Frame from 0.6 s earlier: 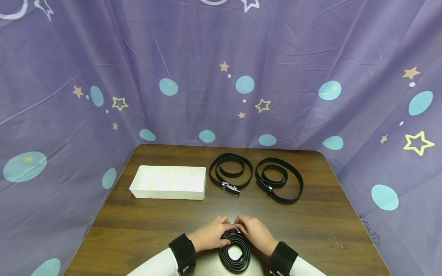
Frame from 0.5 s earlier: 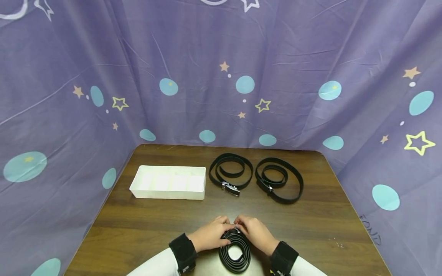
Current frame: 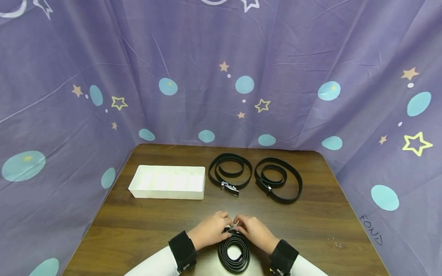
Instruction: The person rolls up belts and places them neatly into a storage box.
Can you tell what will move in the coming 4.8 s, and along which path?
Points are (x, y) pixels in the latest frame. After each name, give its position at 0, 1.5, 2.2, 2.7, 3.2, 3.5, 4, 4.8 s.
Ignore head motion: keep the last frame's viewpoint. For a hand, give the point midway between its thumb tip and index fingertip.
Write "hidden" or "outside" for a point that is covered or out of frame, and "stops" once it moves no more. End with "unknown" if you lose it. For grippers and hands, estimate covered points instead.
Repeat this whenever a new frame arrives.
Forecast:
black belt with silver buckle: (234, 250) (212, 228) (235, 234) (235, 233) (233, 233) (232, 238) (232, 238) (229, 235)
left hand: (237, 236) (212, 232) (235, 242) (232, 244) (230, 253) (232, 250) (233, 250) (229, 270)
right hand: (239, 229) (265, 238) (225, 264) (230, 255) (231, 256) (236, 240) (238, 241) (240, 230)

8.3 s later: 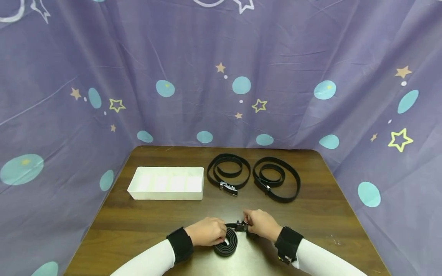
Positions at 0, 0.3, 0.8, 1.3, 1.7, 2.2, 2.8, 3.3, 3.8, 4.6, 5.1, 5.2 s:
black belt with silver buckle: (227, 240) (228, 238) (229, 236) (227, 235) (228, 232) (230, 233) (230, 236) (221, 217) (197, 170) (195, 180) stops
left hand: (226, 242) (229, 238) (231, 236) (229, 230) (227, 234) (228, 247) (229, 248) (220, 219) (198, 172) (195, 169) (216, 227) (216, 230)
right hand: (252, 228) (247, 240) (243, 251) (232, 253) (229, 251) (234, 253) (266, 215) (266, 219) (265, 220) (262, 219) (259, 222) (258, 221)

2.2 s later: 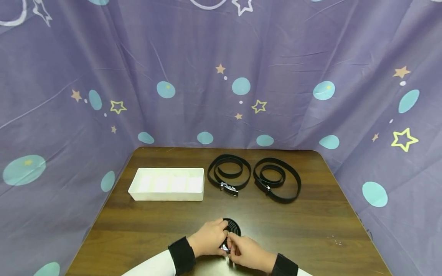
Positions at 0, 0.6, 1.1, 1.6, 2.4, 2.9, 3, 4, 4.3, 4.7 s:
black belt with silver buckle: (230, 234) (230, 237) (221, 218) (197, 171) (195, 180) stops
black belt with silver buckle: (229, 174) (229, 174) (229, 174) (229, 174) (229, 174) (229, 174) (229, 174) (229, 172) (232, 184) (235, 215)
left hand: (228, 248) (229, 249) (220, 219) (198, 172) (195, 170) (216, 227) (216, 231) stops
right hand: (234, 254) (266, 215) (266, 219) (265, 221) (262, 220) (259, 222) (258, 221) (232, 185) (236, 205) (243, 240)

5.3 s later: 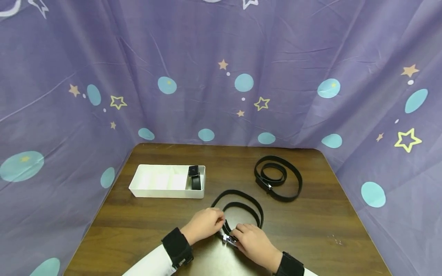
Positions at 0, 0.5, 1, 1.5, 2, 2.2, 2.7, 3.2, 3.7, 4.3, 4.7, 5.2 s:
black belt with silver buckle: (237, 218) (237, 216) (231, 228) (237, 235) (239, 240) (240, 243) (237, 241) (238, 237) (237, 235) (249, 211) (228, 218) (231, 216)
left hand: (227, 225) (234, 233) (221, 228) (232, 254) (242, 259) (242, 258) (234, 208) (236, 217) (228, 212) (203, 227) (228, 249) (230, 245)
right hand: (237, 242) (232, 245) (256, 259) (272, 217) (234, 214) (229, 220) (241, 226) (234, 260) (245, 250) (256, 215) (231, 218) (229, 223)

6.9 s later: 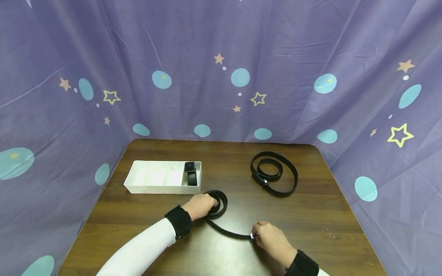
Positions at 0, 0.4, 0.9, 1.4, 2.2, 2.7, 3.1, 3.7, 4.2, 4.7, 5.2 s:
black belt with silver buckle: (219, 210) (231, 226) (232, 232) (228, 233) (222, 234) (234, 222) (238, 202) (223, 219) (228, 219) (232, 219) (227, 216)
left hand: (216, 210) (226, 235) (231, 241) (232, 240) (232, 212) (212, 208) (197, 219) (227, 244) (225, 239) (224, 217) (224, 225)
right hand: (260, 237) (263, 205) (225, 211) (227, 215) (233, 236) (246, 227) (250, 207) (225, 223) (228, 227) (220, 238) (230, 248)

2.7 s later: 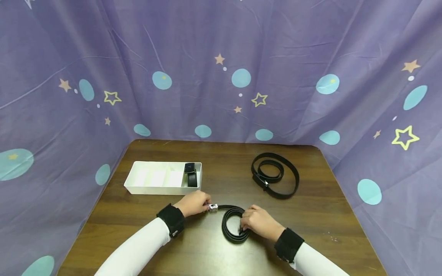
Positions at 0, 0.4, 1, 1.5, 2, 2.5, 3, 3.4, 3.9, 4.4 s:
black belt with silver buckle: (234, 224) (238, 204) (222, 221) (228, 221) (232, 221) (227, 218) (227, 226) (233, 231) (232, 230) (231, 234)
left hand: (212, 209) (197, 221) (226, 247) (224, 241) (224, 219) (223, 227) (223, 234) (231, 243) (230, 231) (231, 228)
right hand: (246, 230) (250, 209) (224, 225) (227, 229) (220, 240) (230, 251) (268, 225) (237, 210) (232, 211) (228, 228)

